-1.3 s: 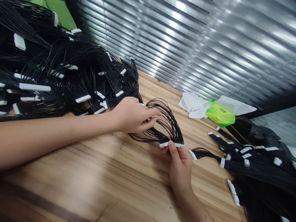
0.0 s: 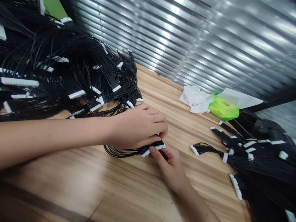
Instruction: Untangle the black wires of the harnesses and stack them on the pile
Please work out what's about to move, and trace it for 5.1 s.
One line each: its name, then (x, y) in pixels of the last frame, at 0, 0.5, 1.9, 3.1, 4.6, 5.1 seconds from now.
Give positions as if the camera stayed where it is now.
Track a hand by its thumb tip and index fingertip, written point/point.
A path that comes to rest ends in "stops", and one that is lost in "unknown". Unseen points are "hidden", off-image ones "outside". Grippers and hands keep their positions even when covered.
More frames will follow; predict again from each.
black wire harness with white connectors: (138, 147) (135, 132) (153, 123) (145, 124) (153, 118) (156, 114)
left hand: (161, 138)/(158, 137) (174, 98)/(128, 108) (155, 132)/(142, 130) (155, 208)/(161, 202) unknown
right hand: (150, 147)/(145, 154) (152, 145)/(146, 151) (160, 141)/(152, 144) (157, 141)/(151, 149) (161, 146)/(155, 148) (162, 145)/(156, 144)

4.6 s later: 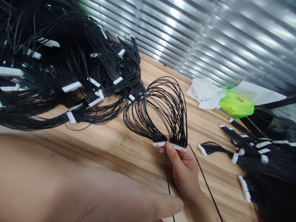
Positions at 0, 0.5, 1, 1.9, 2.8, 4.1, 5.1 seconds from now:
black wire harness with white connectors: (158, 114) (162, 111) (172, 129) (159, 124) (160, 127) (144, 122) (151, 125)
right hand: (166, 145)/(160, 148) (167, 145)/(161, 144) (166, 142)/(159, 148) (157, 145)/(150, 147) (156, 144)/(150, 147) (159, 142)/(151, 144) (159, 140)/(152, 144)

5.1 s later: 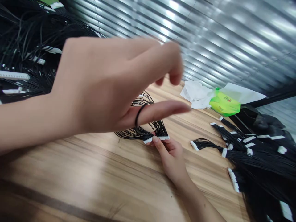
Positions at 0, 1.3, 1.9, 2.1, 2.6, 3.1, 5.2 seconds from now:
black wire harness with white connectors: (146, 122) (159, 113) (159, 113) (160, 113) (162, 111) (162, 108) (152, 107)
left hand: (183, 109)/(167, 93) (156, 127)/(151, 129) (153, 128)/(151, 126) (157, 131)/(150, 126) (154, 123)/(151, 121) (150, 123)/(140, 119) (163, 186)/(179, 163)
right hand: (154, 137)/(148, 141) (159, 135)/(154, 137) (160, 135)/(155, 136) (162, 133)/(157, 137) (166, 132)/(161, 134) (169, 132)/(163, 133) (157, 138)/(152, 140)

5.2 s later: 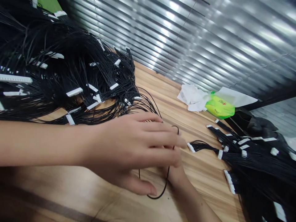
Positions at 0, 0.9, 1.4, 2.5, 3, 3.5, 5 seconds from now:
black wire harness with white connectors: (149, 110) (149, 119) (159, 111) (156, 114) (156, 111) (153, 113) (127, 138)
right hand: (154, 139)/(149, 142) (160, 135)/(155, 137) (163, 133)/(158, 136) (156, 137)/(152, 137) (162, 133)/(157, 135) (162, 137)/(156, 135) (151, 149)/(142, 148)

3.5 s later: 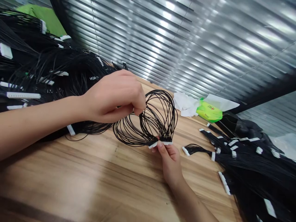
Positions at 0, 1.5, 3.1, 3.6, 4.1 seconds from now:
black wire harness with white connectors: (148, 120) (126, 144) (123, 155) (126, 143) (138, 128)
left hand: (130, 103)/(137, 112) (132, 116)/(133, 118) unknown
right hand: (158, 142)/(152, 141) (148, 153)/(140, 154) (151, 157)/(145, 159) (150, 153)/(144, 153) (156, 145)/(150, 145)

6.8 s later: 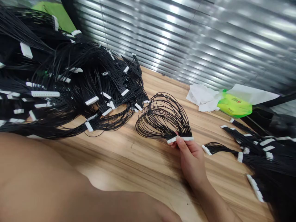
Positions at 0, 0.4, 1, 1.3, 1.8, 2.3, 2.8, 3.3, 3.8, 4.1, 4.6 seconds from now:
black wire harness with white connectors: (164, 118) (164, 117) (169, 116) (168, 116) (164, 116) (157, 122) (154, 123) (148, 133) (148, 135) (150, 132) (144, 143)
right hand: (176, 137)/(172, 142) (176, 136)/(171, 141) (174, 136)/(170, 139) (176, 135)/(172, 141) (179, 138)/(172, 136) (174, 140)/(166, 140) (171, 142)/(164, 146) (172, 146)/(164, 151) (174, 144)/(164, 142) (177, 145)/(167, 142) (172, 148)/(161, 147)

